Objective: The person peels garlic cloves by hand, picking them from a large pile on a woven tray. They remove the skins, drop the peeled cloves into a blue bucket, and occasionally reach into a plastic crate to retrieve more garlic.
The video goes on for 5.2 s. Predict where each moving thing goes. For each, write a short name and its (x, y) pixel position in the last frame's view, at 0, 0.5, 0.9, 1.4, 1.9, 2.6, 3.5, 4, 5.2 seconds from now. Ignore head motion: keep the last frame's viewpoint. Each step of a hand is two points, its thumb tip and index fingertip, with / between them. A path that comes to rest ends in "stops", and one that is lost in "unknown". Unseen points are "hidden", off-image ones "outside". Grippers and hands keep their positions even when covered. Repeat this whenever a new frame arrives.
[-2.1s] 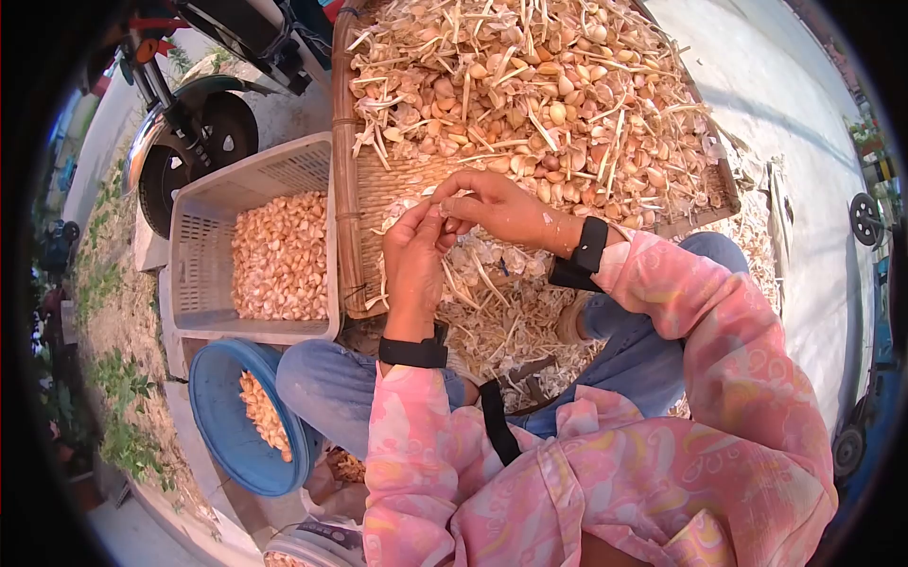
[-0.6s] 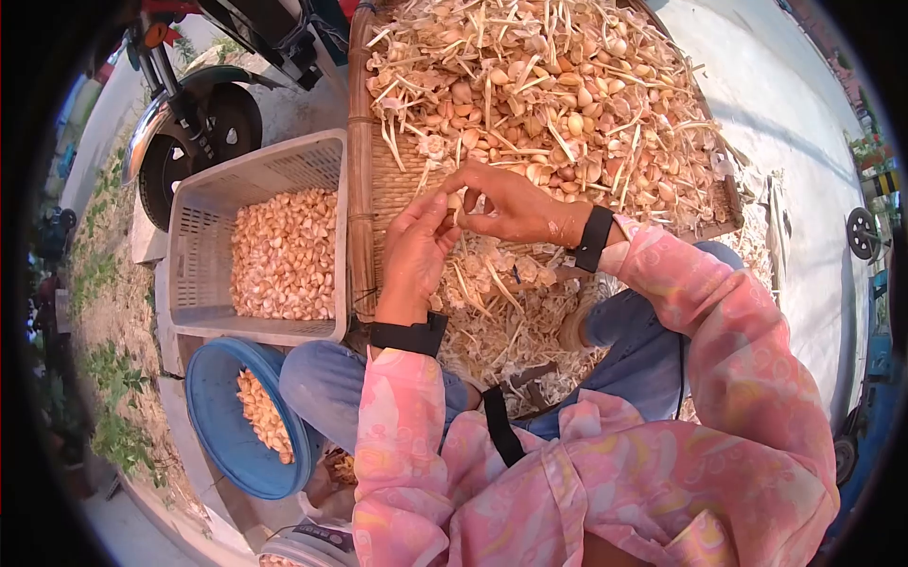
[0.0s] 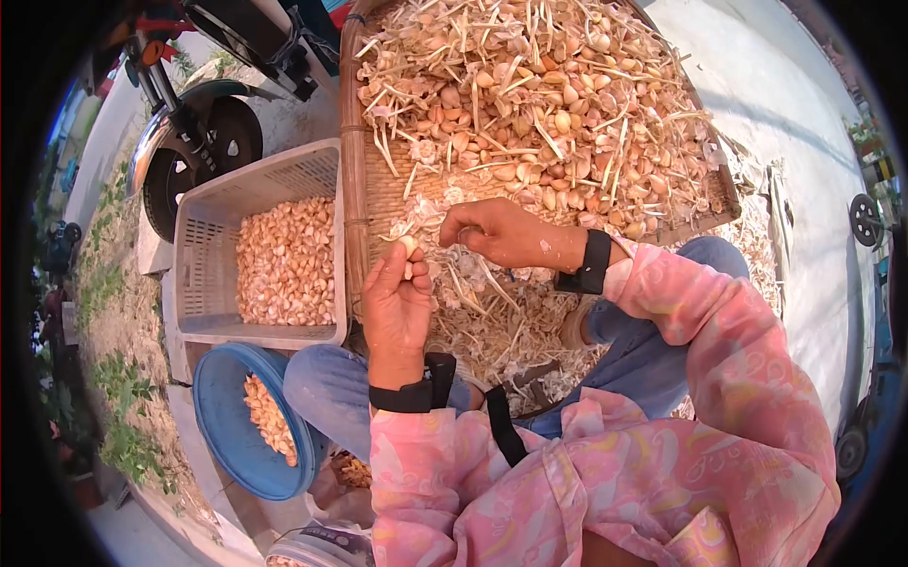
pale garlic clove: hidden hidden hidden (432, 246) (440, 247) (450, 260) (477, 252) (422, 268) (352, 354)
yellowish garlic clove: hidden hidden (466, 167) (466, 167) (466, 167) (466, 167) (466, 167) hidden (358, 326)
left hand: (394, 248)/(403, 238) (248, 399)/(241, 394) (439, 205)/(452, 206) (422, 241)/(446, 227) (424, 239)/(457, 240) (429, 247)/(462, 267) (456, 236)/(470, 227) (415, 253)/(416, 243) (323, 316)/(343, 305)
right hand: (457, 252)/(447, 251) (463, 165)/(456, 154) (455, 222)/(450, 209) (466, 217)/(457, 211) (446, 258)/(432, 241) (453, 256)/(448, 253) (465, 219)/(457, 222) (470, 168)/(462, 160) (444, 180)/(441, 173)

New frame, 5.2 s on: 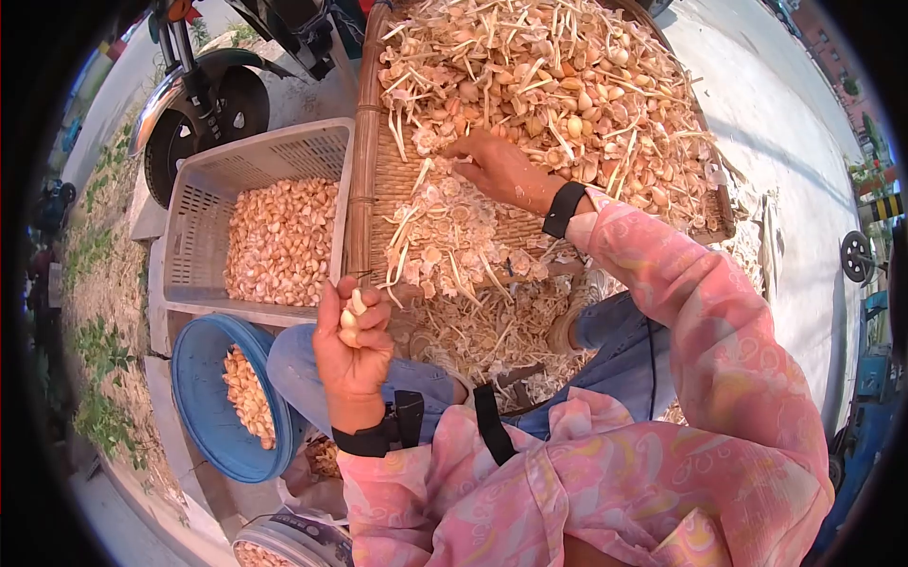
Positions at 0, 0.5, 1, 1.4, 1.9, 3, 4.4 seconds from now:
pinkish garlic clove: hidden (429, 200) (460, 241) (438, 255) (291, 232) hidden hidden
pale garlic clove: hidden hidden hidden hidden hidden (487, 189) (461, 235)
left hand: (322, 287)/(345, 277) (350, 267)/(344, 249) (467, 238)/(465, 226) (438, 250)/(435, 244) (285, 228)/(283, 230) (470, 194)/(472, 183) (445, 218)/(457, 209)
right hand: (457, 168)/(454, 161) (442, 205)/(452, 201) (465, 202)/(472, 209) (451, 247)/(443, 245) (454, 281)/(433, 250) (501, 187)/(503, 180) (468, 242)/(467, 232)

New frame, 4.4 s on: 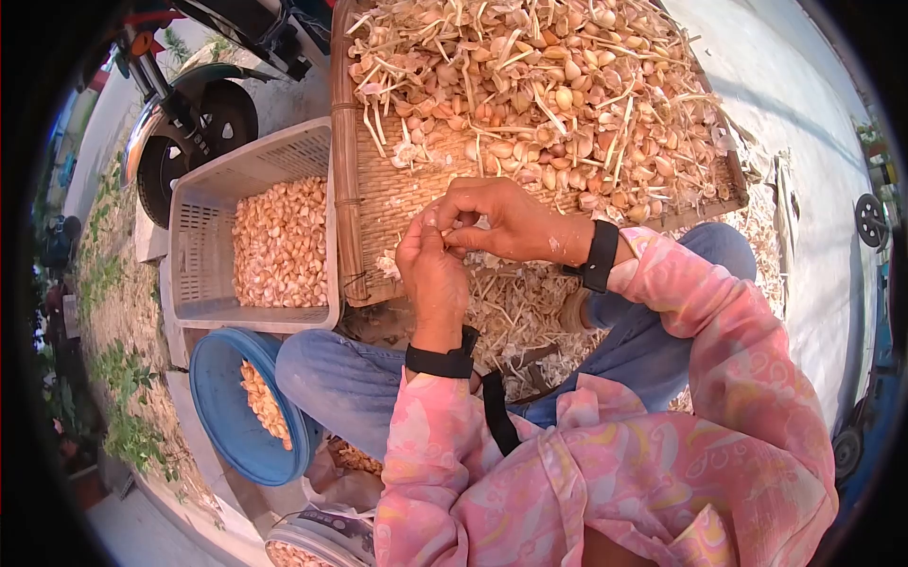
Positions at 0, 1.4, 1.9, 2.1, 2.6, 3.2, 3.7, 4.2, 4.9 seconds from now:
pale garlic clove: (444, 232) (528, 347) hidden hidden hidden hidden hidden hidden hidden
tan garlic clove: hidden hidden hidden (449, 150) (437, 208) hidden hidden hidden hidden
pinkish garlic clove: hidden hidden hidden hidden hidden hidden (460, 194) (516, 360) hidden
left hand: (427, 215)/(440, 203) (520, 349)/(538, 313) outside outside (417, 240)/(454, 228) (329, 209)/(331, 196) (445, 192)/(450, 182) (476, 345)/(528, 321) (291, 489)/(367, 480)
right hand: (450, 240)/(449, 229) (486, 187)/(481, 180) (449, 154)/(436, 145) (451, 146)/(442, 146) (437, 193)/(423, 196) (434, 170)/(429, 152) (462, 207)/(459, 189) (458, 195)/(454, 196) (423, 160)/(423, 145)

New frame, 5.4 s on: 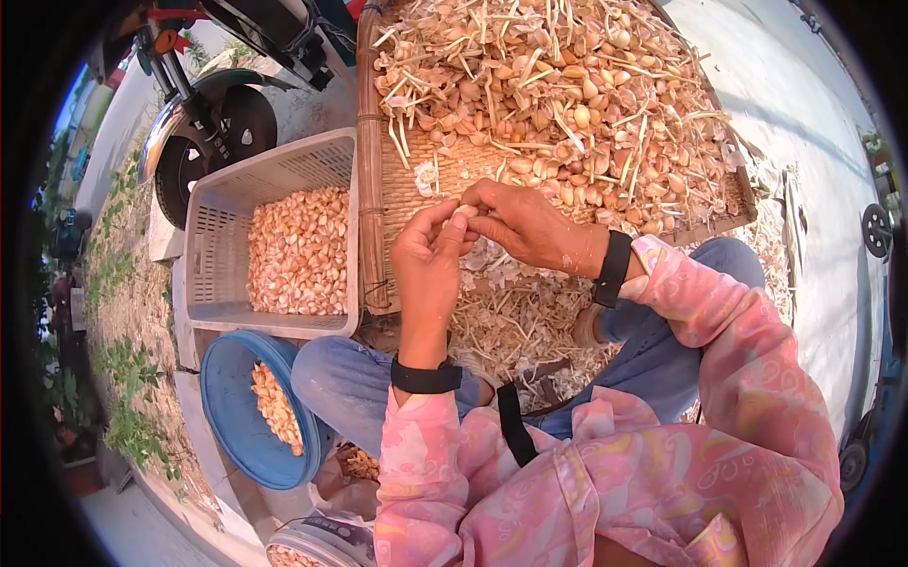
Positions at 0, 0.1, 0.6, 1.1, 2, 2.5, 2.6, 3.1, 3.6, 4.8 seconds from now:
pale garlic clove: (465, 213) (468, 216) (475, 237) (471, 234) hidden hidden hidden hidden (256, 371) hidden
tan garlic clove: hidden hidden hidden hidden hidden hidden hidden (428, 173) (427, 179) (340, 225)
left hand: (463, 214)/(461, 200) (466, 220)/(463, 204) (477, 250)/(476, 231) (473, 244)/(473, 228) outside unknown
right hand: (473, 223)/(474, 206) (477, 226)/(478, 212) (481, 230)/(477, 229) (478, 227)/(477, 234) (376, 283)/(374, 288) unknown

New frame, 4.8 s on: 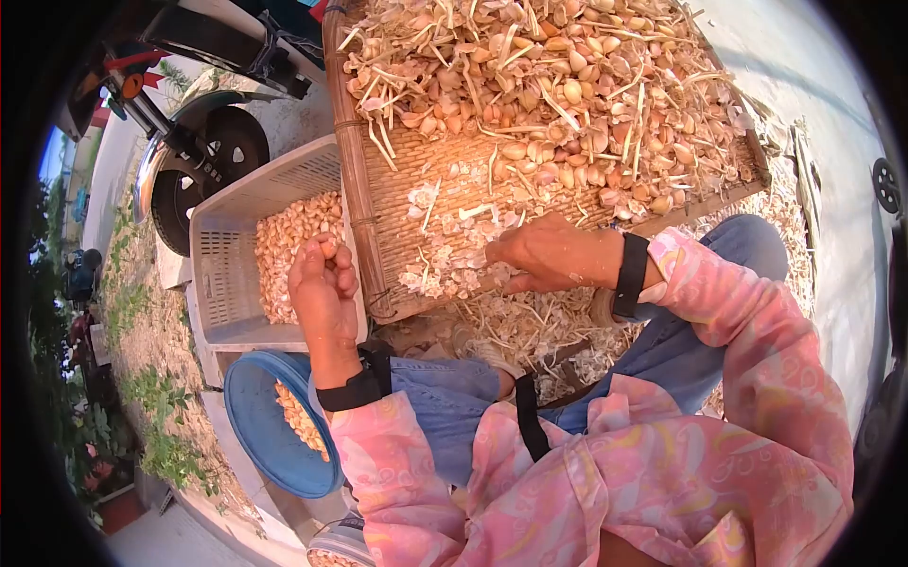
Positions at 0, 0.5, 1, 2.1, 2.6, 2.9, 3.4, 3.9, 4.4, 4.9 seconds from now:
pale garlic clove: hidden (492, 155) (469, 196) hidden hidden hidden hidden hidden hidden hidden
white garlic clove: hidden hidden hidden hidden hidden hidden (471, 196) (389, 277) hidden hidden
tan garlic clove: hidden hidden hidden hidden hidden hidden (478, 161) (365, 204) hidden hidden
left hand: (318, 237)/(331, 232) (458, 178)/(455, 165) (437, 208)/(463, 206) (451, 174)/(446, 161) (316, 221)/(307, 206) (460, 190)/(455, 181) (461, 196)/(467, 179) (377, 284)/(386, 250) (264, 390)/(258, 378) (426, 175)/(425, 168)
right hand: (503, 276)/(511, 258) (508, 186)/(494, 172) (470, 210)/(463, 196) (513, 161)/(503, 144) (491, 153)/(485, 147) (496, 156)/(484, 146) (485, 166)/(467, 149) (361, 211)/(349, 190) (475, 132)/(451, 107) (486, 163)/(460, 149)

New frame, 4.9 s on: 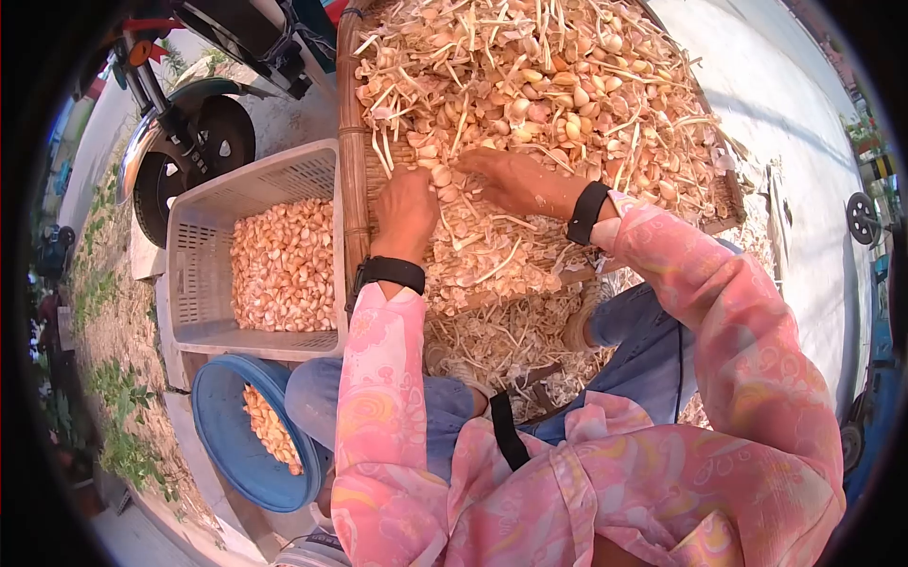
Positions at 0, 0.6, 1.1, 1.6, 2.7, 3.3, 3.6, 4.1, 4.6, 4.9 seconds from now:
pinkish garlic clove: hidden (445, 234) (472, 256) (508, 401) hidden hidden hidden hidden hidden hidden
slender garlic clove: hidden hidden hidden hidden hidden (433, 183) (407, 271) (392, 341) (374, 475) hidden
small garlic clove: hidden hidden hidden hidden hidden (503, 167) (396, 192) (480, 215) (477, 212) (465, 205)
left hand: (425, 191)/(425, 183) (452, 246)/(446, 214) (479, 267)/(475, 239) (491, 416)/(500, 371) (325, 251)/(318, 234) (441, 191)/(428, 183) (389, 273)/(408, 253) unknown
right hand: (486, 186)/(462, 168) (453, 239)/(444, 228) (476, 259)/(466, 247) (472, 264)/(450, 258) (445, 181)/(437, 172) (503, 166)/(501, 158) (404, 185)/(402, 181) (483, 210)/(474, 208) (471, 206)/(462, 205) (433, 179)/(423, 168)

